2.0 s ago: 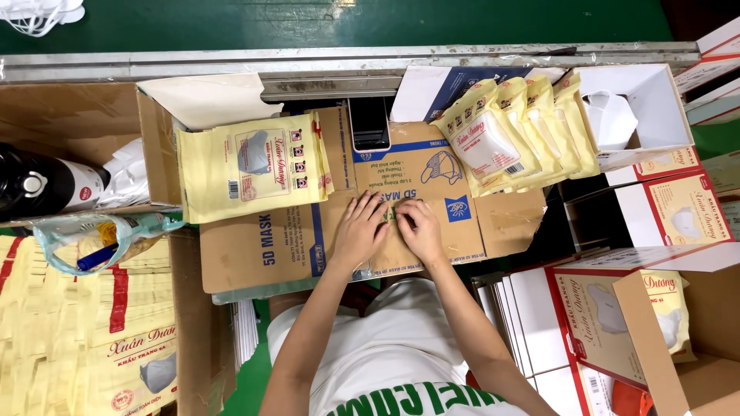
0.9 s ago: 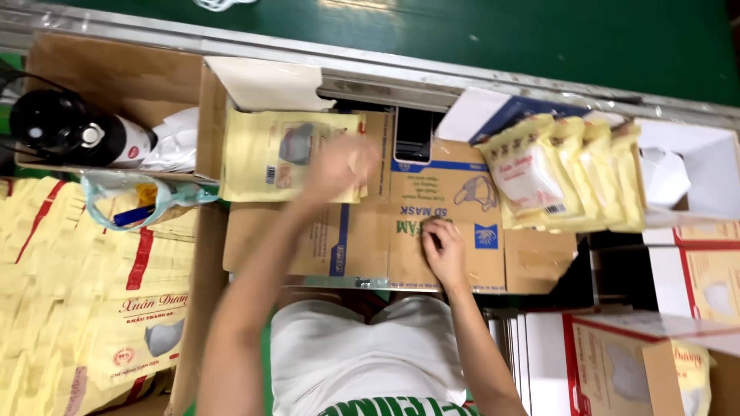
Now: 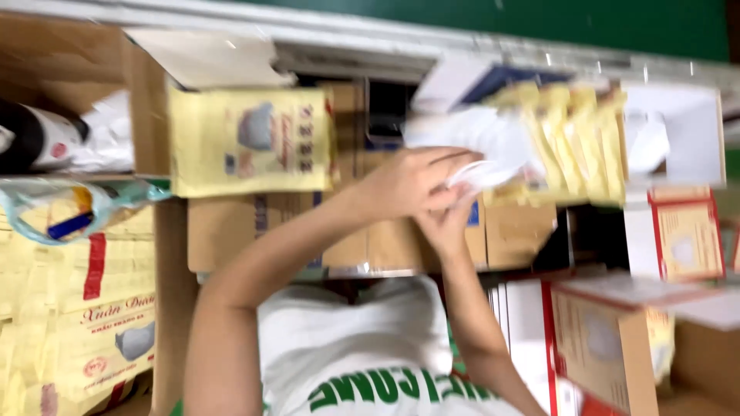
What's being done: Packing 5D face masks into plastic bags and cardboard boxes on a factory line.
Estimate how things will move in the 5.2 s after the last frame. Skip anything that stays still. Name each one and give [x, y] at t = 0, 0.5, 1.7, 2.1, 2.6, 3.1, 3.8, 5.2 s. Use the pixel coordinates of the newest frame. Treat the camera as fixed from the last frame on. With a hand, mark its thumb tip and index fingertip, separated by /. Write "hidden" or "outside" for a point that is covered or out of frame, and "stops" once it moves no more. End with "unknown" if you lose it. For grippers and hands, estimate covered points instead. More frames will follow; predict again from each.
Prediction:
stack of white masks: [480, 144] [453, 270] [472, 253] [457, 266] [501, 308] [461, 293] hidden hidden
yellow plastic mask bag: [251, 139] [251, 139] [253, 148] [398, 160] [415, 236] [381, 256] [386, 251] [467, 127]
bunch of filled yellow mask bags: [567, 144] [567, 144] [567, 144] [567, 144] [567, 144] [567, 144] [567, 144] [668, 265]
left hand: [460, 191]/[475, 159] [408, 244]/[395, 178] [320, 155]/[310, 148] [386, 210]/[389, 203] [406, 230]/[404, 194] [411, 244]/[401, 228] [402, 217]/[400, 212] [438, 132]/[438, 74]
right hand: [414, 197]/[461, 166] [411, 251]/[459, 198] [447, 216]/[455, 199] [424, 216]/[437, 196] [442, 238]/[461, 217] [438, 249]/[438, 229] [429, 239]/[427, 235] [672, 321]/outside

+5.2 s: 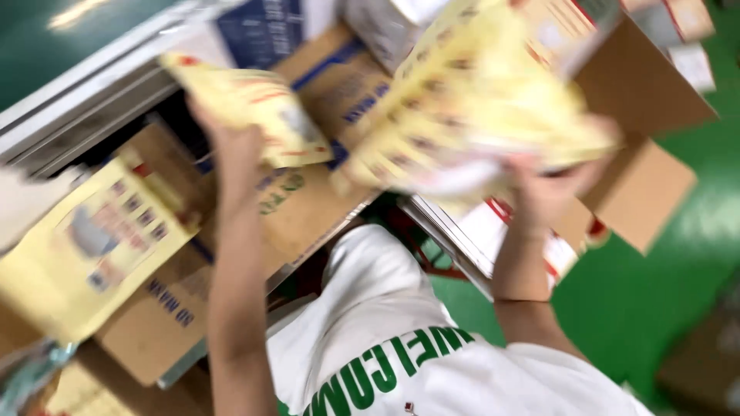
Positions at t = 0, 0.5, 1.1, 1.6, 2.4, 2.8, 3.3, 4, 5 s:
yellow plastic mask bag: [254, 110] [314, 109] [558, 79] [542, 128] [550, 158] hidden hidden hidden hidden
bunch of filled yellow mask bags: [474, 110] [564, 115] hidden hidden hidden hidden hidden hidden hidden
red and white cardboard mask box: [613, 127] [613, 127] [613, 127] [531, 162] [529, 185] [522, 185] [516, 190] [515, 184] [480, 193]
orange tape dispenser: [597, 231] [597, 231] [597, 231] [597, 231] [597, 231] hidden hidden [641, 151] [616, 228]
left hand: [248, 127]/[191, 81] [305, 132]/[245, 80] [571, 136]/[556, 110] [519, 208]/[524, 187] [500, 248]/[499, 220] [490, 167]/[469, 90] [477, 155]/[486, 125] [483, 151]/[488, 125] [411, 166]/[412, 178]
right hand: [514, 153]/[587, 121] [563, 143]/[580, 97] [617, 66]/[607, 32] [503, 156]/[501, 115] [695, 111]/[686, 80] [579, 154]/[584, 156] [606, 179]/[597, 174] [689, 150]/[673, 141] [637, 219]/[653, 215]

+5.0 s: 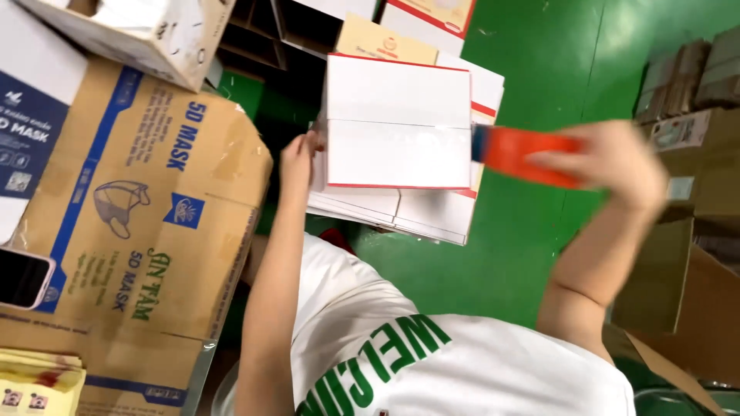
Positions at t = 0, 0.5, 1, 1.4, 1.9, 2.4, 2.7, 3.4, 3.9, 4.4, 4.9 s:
red and white cardboard mask box: [398, 125] [426, 115] hidden hidden hidden hidden hidden hidden hidden hidden hidden
orange tape dispenser: [526, 154] [495, 129] stops
red and white cardboard mask box: hidden hidden outside outside outside outside outside [518, 105] [484, 110] [454, 151] [454, 151]
left hand: [309, 131]/[315, 143] [380, 143]/[347, 103] [394, 41]/outside [263, 159]/[245, 120] [283, 148]/[256, 108] [285, 156]/[253, 117] [285, 157]/[254, 118] [373, 154]/[364, 96] [419, 140]/[424, 125] [321, 193]/[329, 158] [202, 236]/[165, 218]
right hand: [545, 157]/[558, 145] [492, 143]/[510, 104] unknown

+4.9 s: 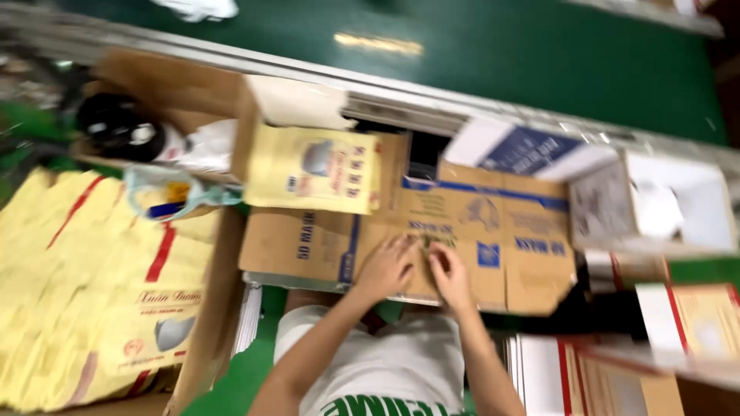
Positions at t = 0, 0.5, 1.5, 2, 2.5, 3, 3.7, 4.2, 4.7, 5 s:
stack of white masks: [199, 8] [199, 8] [264, 20] [423, 226] [418, 246] [410, 255] [428, 235] [431, 239] [435, 244] [434, 268]
yellow plastic mask bag: [312, 169] [312, 169] [312, 169] [312, 169] [312, 169] [312, 169] [312, 169] [276, 191] [385, 198] [396, 260]
left hand: [413, 266]/[416, 240] [387, 264]/[387, 240] [302, 44]/[301, 34] [409, 249]/[390, 177] [413, 268]/[402, 208] [409, 277]/[400, 231] [366, 230]/[365, 225] [330, 199]/[326, 193] [396, 240]/[395, 235] [399, 262]/[396, 237]
right hand: [434, 256]/[436, 245] [404, 246]/[403, 242] [404, 245]/[403, 240] [439, 250]/[446, 229] [414, 268]/[462, 225] [401, 277]/[441, 229] [436, 253]/[444, 240] [438, 254]/[445, 238] [436, 246]/[445, 235] [440, 270]/[448, 249]

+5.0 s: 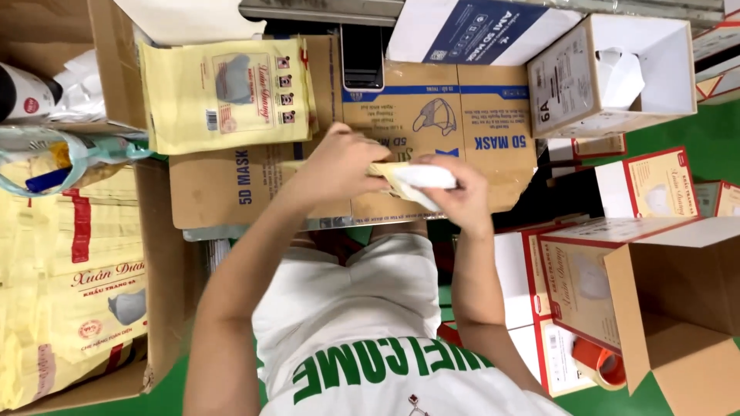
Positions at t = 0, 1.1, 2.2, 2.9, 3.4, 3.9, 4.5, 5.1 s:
yellow plastic mask bag: [387, 176] [371, 190] [570, 81] [548, 74] stops
left hand: [388, 177]/[383, 148] [385, 158]/[385, 150] [397, 184]/[396, 155] [385, 174]/[385, 152] [377, 177]/[378, 159] [373, 173]/[375, 155] [373, 174]/[374, 156] [374, 162]/[375, 151]
right hand: [430, 183]/[441, 159] [412, 181]/[412, 180] [596, 92]/[595, 81] [403, 145]/[404, 139] [395, 148]/[396, 143] [393, 144]/[394, 138] [393, 144]/[394, 138] [396, 133]/[396, 128]

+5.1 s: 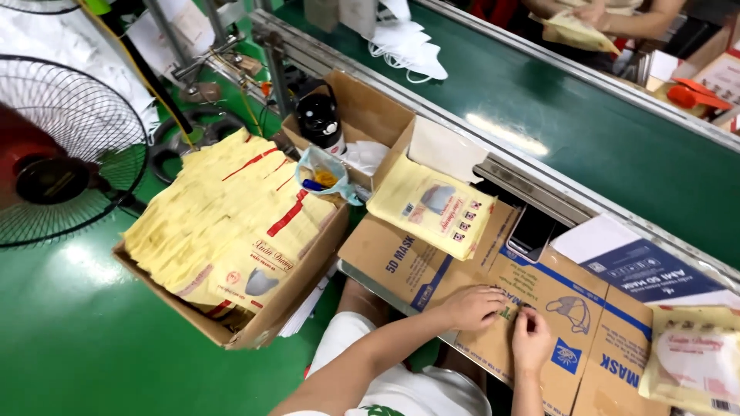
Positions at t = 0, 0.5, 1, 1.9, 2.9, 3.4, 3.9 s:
stack of white masks: [407, 50] [407, 50] [407, 50] [407, 50] [527, 126] [527, 295] [515, 303]
left hand: [495, 316]/[502, 309] [494, 317]/[500, 308] [492, 320]/[498, 311] [489, 217]/[493, 214] [540, 145]/[543, 142] [505, 302]/[533, 232] [496, 320]/[516, 276]
right hand: [523, 312]/[524, 309] [521, 313]/[523, 310] [519, 315]/[521, 314] [511, 313]/[513, 311] [508, 307]/[513, 304] [526, 326]/[546, 315] [497, 314]/[552, 306]

